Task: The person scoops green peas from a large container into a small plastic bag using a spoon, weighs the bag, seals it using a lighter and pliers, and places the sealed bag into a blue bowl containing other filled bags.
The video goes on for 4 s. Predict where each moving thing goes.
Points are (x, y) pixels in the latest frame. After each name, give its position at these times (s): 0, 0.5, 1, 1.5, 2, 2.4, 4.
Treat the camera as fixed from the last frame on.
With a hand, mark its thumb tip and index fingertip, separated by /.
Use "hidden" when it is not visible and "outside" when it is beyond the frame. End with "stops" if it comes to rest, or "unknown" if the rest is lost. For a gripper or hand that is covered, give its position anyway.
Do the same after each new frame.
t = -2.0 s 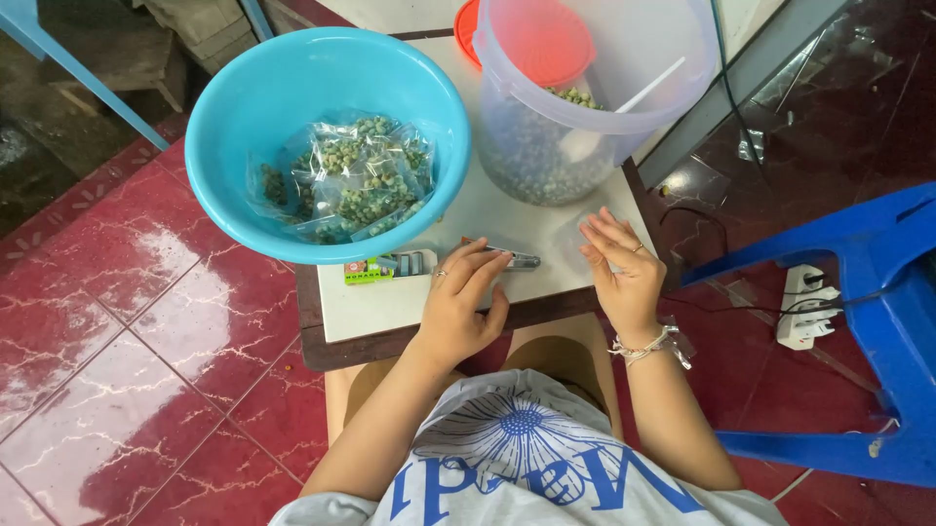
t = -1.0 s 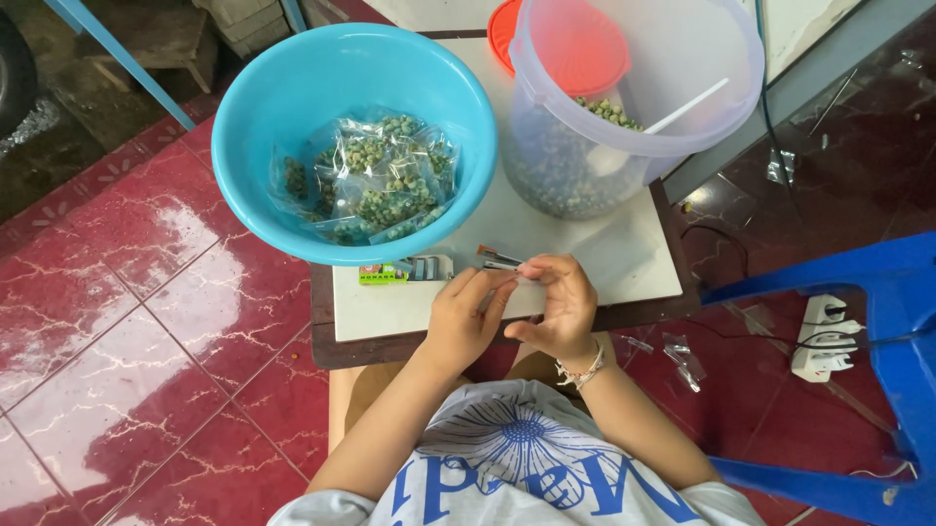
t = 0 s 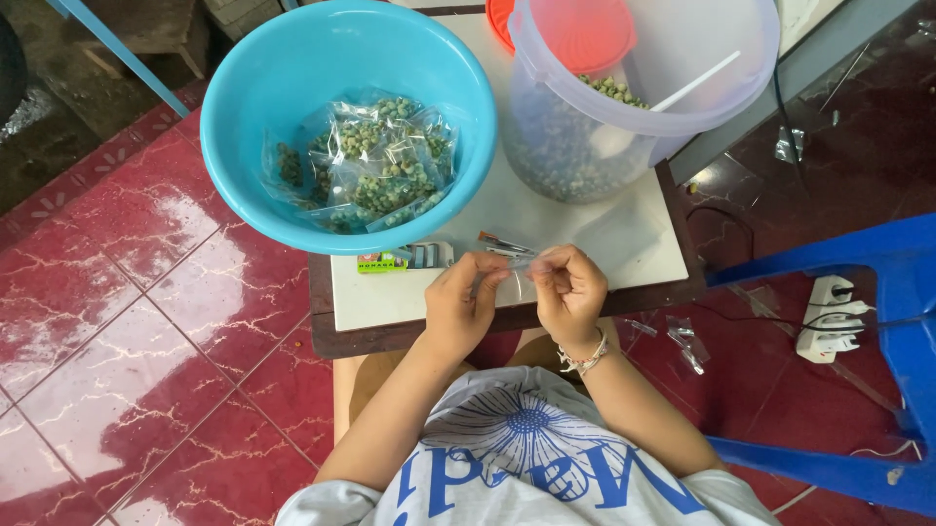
small clear plastic bag: (513, 278) (515, 274) (514, 273) (517, 276) (528, 286) (516, 307) (506, 291)
left hand: (507, 271)/(503, 267) (512, 271)/(503, 268) (500, 270)/(494, 272) (498, 272)/(493, 262) (508, 273)/(500, 272) (518, 292)/(515, 285) (493, 288)/(490, 282)
right hand: (537, 254)/(537, 272) (521, 262)/(525, 287) (531, 268)/(549, 237) (550, 264)/(545, 252) (565, 271)/(558, 269) (539, 294)/(529, 301) (642, 86)/(629, 66)

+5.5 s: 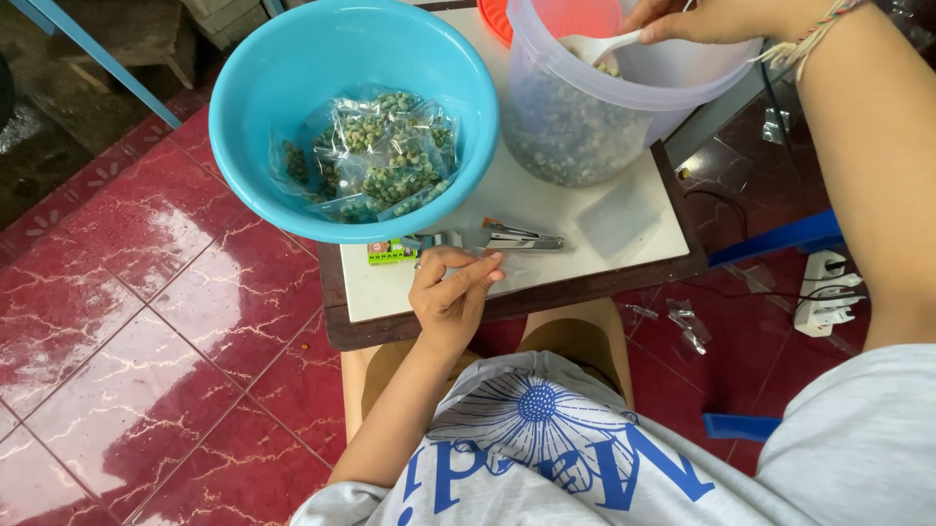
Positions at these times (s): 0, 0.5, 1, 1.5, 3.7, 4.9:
small clear plastic bag: (516, 272) (516, 257) (547, 227) (552, 229) (541, 231) (541, 226)
white plastic spoon: hidden hidden hidden (652, 174) (640, 44) hidden
left hand: (500, 267)/(499, 260) (506, 251)/(504, 240) (533, 222)/(529, 212) (535, 230)/(527, 214) (530, 222)/(527, 209) (528, 222)/(525, 208)

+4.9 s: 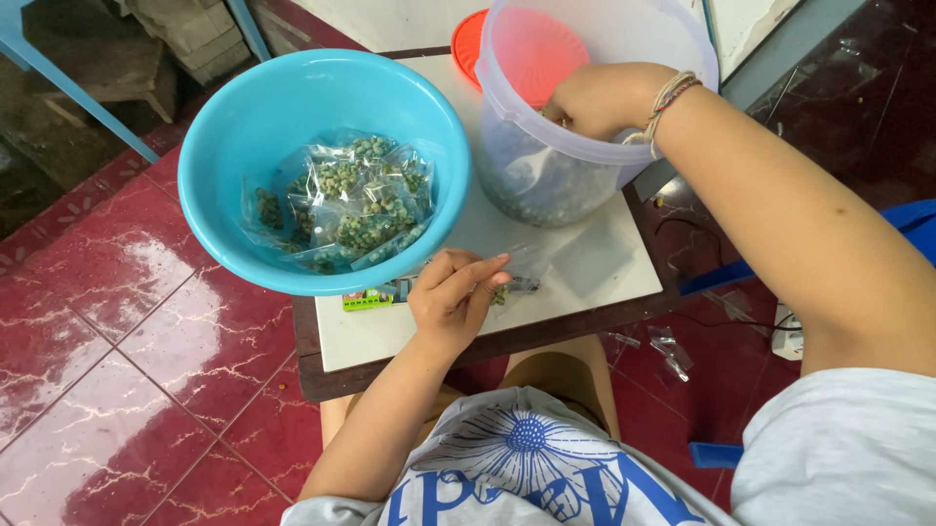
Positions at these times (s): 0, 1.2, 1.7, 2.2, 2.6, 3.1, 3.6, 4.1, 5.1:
white plastic spoon: hidden (559, 97) (584, 95) (652, 83) (644, 186) (617, 229) (591, 235) (539, 259) (576, 231)
right hand: (585, 130)/(589, 137) (547, 104)/(569, 98) (596, 89)/(617, 97) (677, 82)/(687, 87) (676, 181)/(681, 184) (632, 223)/(647, 225) (604, 233)/(620, 226) (550, 253)/(571, 251) (625, 218)/(629, 237)

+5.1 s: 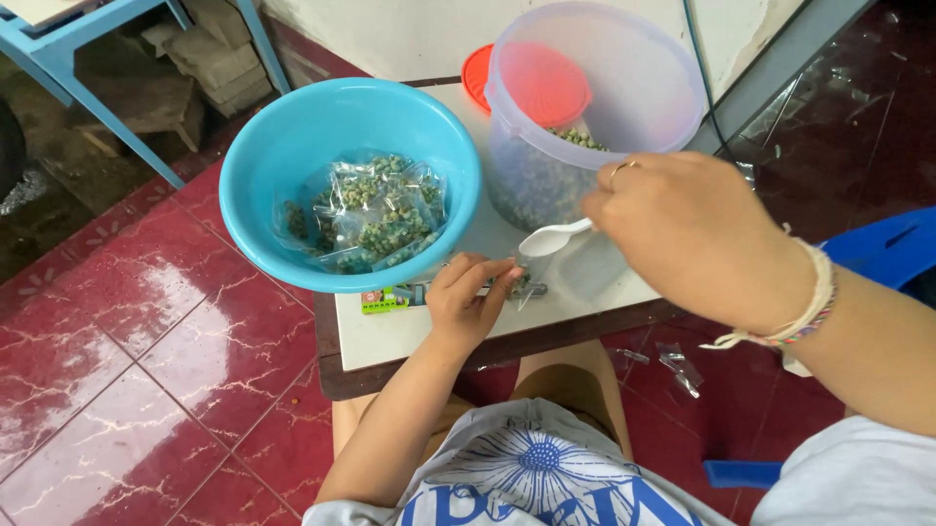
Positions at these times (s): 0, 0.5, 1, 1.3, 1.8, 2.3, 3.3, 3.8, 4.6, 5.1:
small clear plastic bag: (526, 281) (518, 278) (510, 272) (510, 269) (548, 253) (542, 258) (538, 262) (538, 255) (535, 243) (537, 247)
white plastic spoon: (579, 226) (626, 103) (560, 163) (557, 167) (550, 159) (560, 121) (625, 96) (638, 176) (615, 179) (572, 220)
left hand: (518, 268)/(512, 264) (512, 268)/(504, 263) (492, 270)/(487, 268) (497, 271)/(491, 268) (535, 238)/(530, 240) (540, 251)/(535, 245) (536, 246)/(532, 240) (533, 235)/(526, 239) stops
right hand: (623, 214)/(627, 231) (659, 102)/(635, 110) (594, 141)/(583, 156) (588, 144)/(580, 158) (582, 131)/(600, 137) (595, 101)/(599, 127) (675, 76)/(693, 104) (681, 150)/(685, 170) (666, 168)/(662, 166) (544, 246)/(559, 234)

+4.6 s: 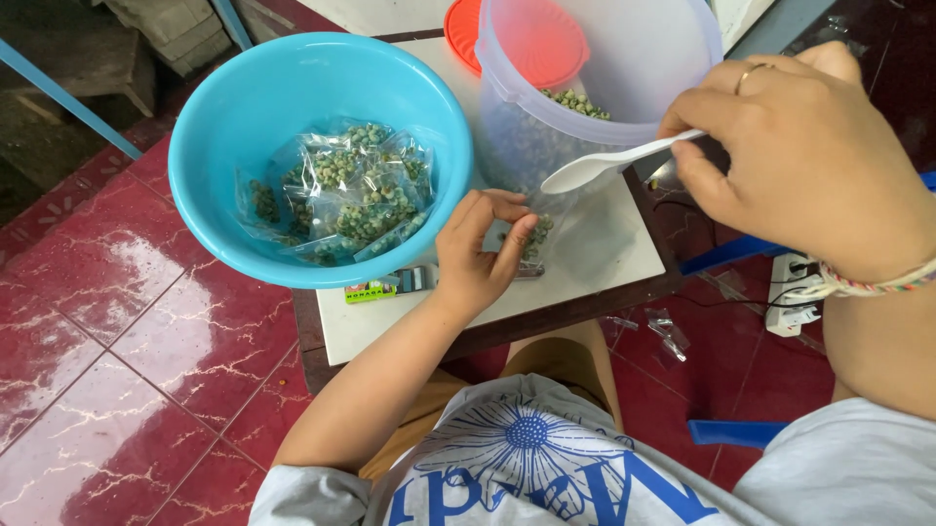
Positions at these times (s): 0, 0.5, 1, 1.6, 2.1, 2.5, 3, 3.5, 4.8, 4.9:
white plastic spoon: (626, 156) (576, 201) (621, 220) (589, 258) (594, 258) (598, 262) (607, 250) (618, 243) (606, 265) (607, 259)
left hand: (530, 216)/(521, 222) (528, 215)/(522, 219) (562, 249)/(550, 219) (555, 243)/(539, 216) (553, 244)/(545, 224) (556, 241)/(545, 226) (545, 225)/(538, 224) (544, 227)/(546, 216) (552, 235)/(544, 208) (558, 251)/(553, 214)
right hand: (686, 143)/(680, 141) (545, 230)/(561, 216) (568, 215)/(566, 219) (562, 217)/(550, 226) (568, 220)/(550, 233) (561, 217)/(553, 235) (556, 217)/(552, 228) (564, 214)/(559, 236) (560, 218)/(549, 224) (558, 213)/(548, 218)

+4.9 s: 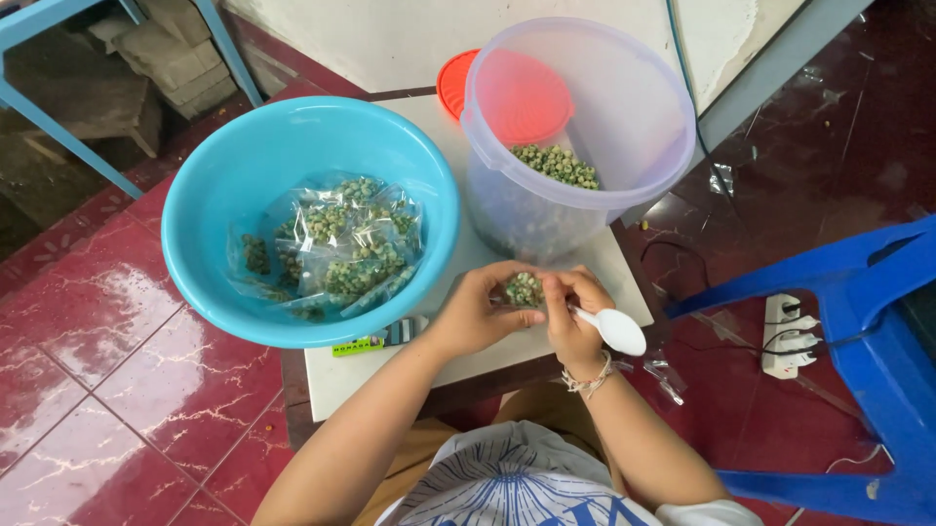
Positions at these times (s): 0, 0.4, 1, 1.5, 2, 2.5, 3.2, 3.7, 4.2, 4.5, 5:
small clear plastic bag: (522, 286) (507, 264) (521, 289) (520, 289) (518, 273) (525, 271) (536, 288) (536, 285) (524, 278) (523, 271) (523, 268)
white plastic spoon: (597, 320) (736, 190) (542, 155) (533, 187) (575, 164) (630, 126) (633, 197) (616, 204) (648, 114) (622, 150) (604, 194)
left hand: (548, 311)/(543, 273) (523, 279)/(526, 254) (526, 307)/(542, 290) (527, 306)/(540, 287) (531, 292)/(527, 266) (536, 294)/(540, 264) (543, 315)/(553, 281) (543, 313)/(546, 284) (536, 301)/(537, 272) (528, 286)/(535, 268) (530, 287)/(534, 269)
right hand: (547, 273)/(538, 277) (743, 188)/(666, 199) (573, 134)/(554, 143) (562, 168)/(554, 179) (600, 155)/(595, 158) (662, 124)/(650, 125) (666, 190)/(661, 186) (643, 199)/(640, 191) (688, 106)/(703, 92) (672, 133)/(649, 130) (642, 166)/(616, 180)

